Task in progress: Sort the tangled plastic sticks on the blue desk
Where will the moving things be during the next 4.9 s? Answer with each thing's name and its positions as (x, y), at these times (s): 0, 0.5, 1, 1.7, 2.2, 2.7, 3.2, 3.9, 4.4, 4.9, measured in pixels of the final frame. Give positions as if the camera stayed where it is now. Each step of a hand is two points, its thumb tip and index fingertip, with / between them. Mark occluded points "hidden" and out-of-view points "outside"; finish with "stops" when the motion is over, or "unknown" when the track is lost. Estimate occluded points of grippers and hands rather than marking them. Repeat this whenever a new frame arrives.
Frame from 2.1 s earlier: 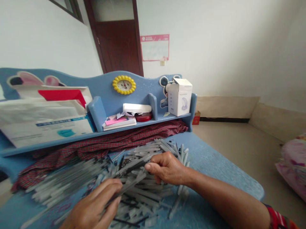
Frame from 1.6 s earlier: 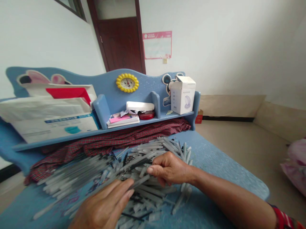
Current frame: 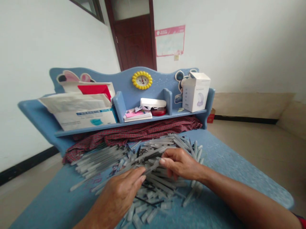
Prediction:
translucent gray plastic stick: (148, 170) (148, 172) (149, 174) (146, 172) (145, 173) (146, 173) (149, 175) (113, 163) (124, 166) (137, 158)
left hand: (144, 179)/(148, 172) (144, 179)/(148, 175) (145, 180)/(147, 187) (142, 177)/(143, 188) (142, 178)/(142, 188) (144, 179)/(145, 188) (146, 182)/(150, 188) (114, 168)/(114, 171) (129, 164)/(130, 160) (137, 150)/(142, 147)
right hand: (160, 163)/(165, 166) (160, 165)/(162, 164) (162, 169)/(163, 163) (166, 159)/(168, 158) (179, 161)/(176, 162) (177, 163)/(176, 164) (164, 163)/(167, 169) (170, 153)/(171, 156) (158, 173)/(160, 175) (138, 192)/(145, 207)

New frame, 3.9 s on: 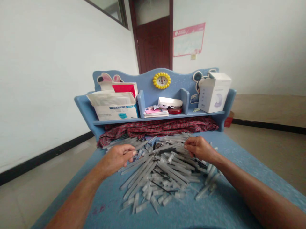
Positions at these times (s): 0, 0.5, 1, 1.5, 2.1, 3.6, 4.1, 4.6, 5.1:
translucent gray plastic stick: (136, 148) (147, 151) (160, 144) (122, 120) hidden hidden hidden hidden hidden
left hand: (138, 153)/(137, 155) (151, 150)/(151, 147) (161, 138)/(164, 136) (124, 107)/(128, 109) (171, 152)/(170, 154) (138, 153)/(138, 153) (164, 169)/(164, 171) (166, 170)/(165, 173) (167, 171)/(166, 175)
right hand: (185, 147)/(185, 151) (175, 161)/(175, 164) (160, 172)/(165, 185) unknown

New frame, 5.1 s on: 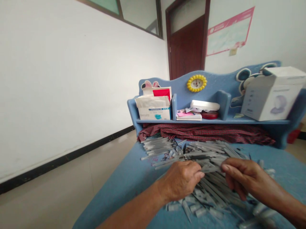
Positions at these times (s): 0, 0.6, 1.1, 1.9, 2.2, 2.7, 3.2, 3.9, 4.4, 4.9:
translucent gray plastic stick: (206, 169) (205, 166) (205, 171) (194, 160) (195, 155) (180, 145) (162, 126) (199, 161) (194, 162) (180, 152)
left hand: (203, 175)/(201, 179) (202, 171)/(200, 175) (201, 170)/(200, 181) (200, 157)/(199, 159) (198, 153)/(198, 149) (181, 136)/(184, 136) (162, 117)/(164, 120) (209, 163)/(204, 172) (200, 165)/(200, 172) (182, 156)/(181, 157)
right hand: (221, 168)/(227, 181) (220, 163)/(222, 171) (226, 167)/(226, 165) (236, 159)/(237, 163) (214, 177)/(218, 184) (182, 166)/(182, 175) (213, 178)/(216, 190) (216, 154)/(214, 162) (221, 152)/(225, 159) (234, 147)/(236, 153)

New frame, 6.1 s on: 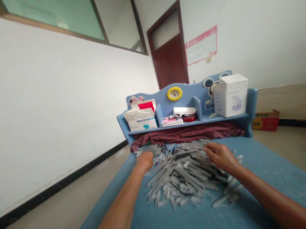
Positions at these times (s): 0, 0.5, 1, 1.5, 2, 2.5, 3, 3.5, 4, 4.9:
translucent gray plastic stick: hidden (185, 154) (185, 163) (184, 163) (184, 162) (183, 161) (185, 164) (185, 166) (185, 164) (165, 148)
left hand: (154, 161)/(152, 157) (182, 158)/(183, 163) (184, 165)/(184, 170) (182, 164)/(181, 174) (182, 163)/(182, 172) (182, 163)/(181, 171) (183, 165)/(182, 175) (184, 166)/(181, 177) (185, 166)/(181, 175) (168, 151)/(168, 152)
right hand: (204, 149)/(205, 154) (196, 149)/(203, 162) (193, 160)/(199, 165) (193, 160)/(201, 168) (192, 158)/(197, 163) (192, 159)/(194, 159) (193, 160)/(196, 163) (193, 161)/(198, 165) (196, 164)/(195, 163) (214, 148)/(213, 150)

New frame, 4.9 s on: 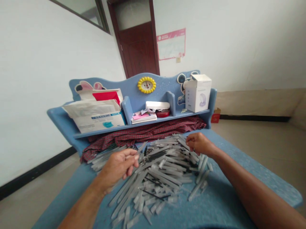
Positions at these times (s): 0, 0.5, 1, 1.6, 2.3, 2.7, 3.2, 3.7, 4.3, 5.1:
translucent gray plastic stick: (136, 153) (138, 158) (149, 153) (117, 141) hidden hidden hidden hidden hidden hidden
left hand: (141, 157)/(140, 158) (143, 153)/(142, 150) (152, 147)/(149, 144) (124, 128)/(124, 135) (132, 158)/(133, 161) (112, 173)/(116, 173) (126, 168)/(127, 170) (151, 172)/(154, 173) (151, 172)/(154, 175) (153, 172)/(154, 175)
right hand: (187, 144)/(186, 146) (191, 147)/(191, 150) (156, 179)/(163, 185) (167, 182)/(177, 192) (185, 149)/(192, 153) (179, 143)/(186, 149) (173, 147)/(179, 156) (171, 155)/(177, 164) (171, 156)/(172, 157) (170, 155)/(175, 159)

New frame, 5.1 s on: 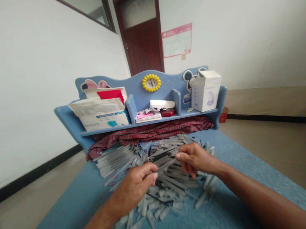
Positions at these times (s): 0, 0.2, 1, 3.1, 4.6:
right hand: (175, 157)/(181, 162) (177, 162)/(180, 162) (181, 157)/(182, 152) outside (171, 161)/(174, 167)

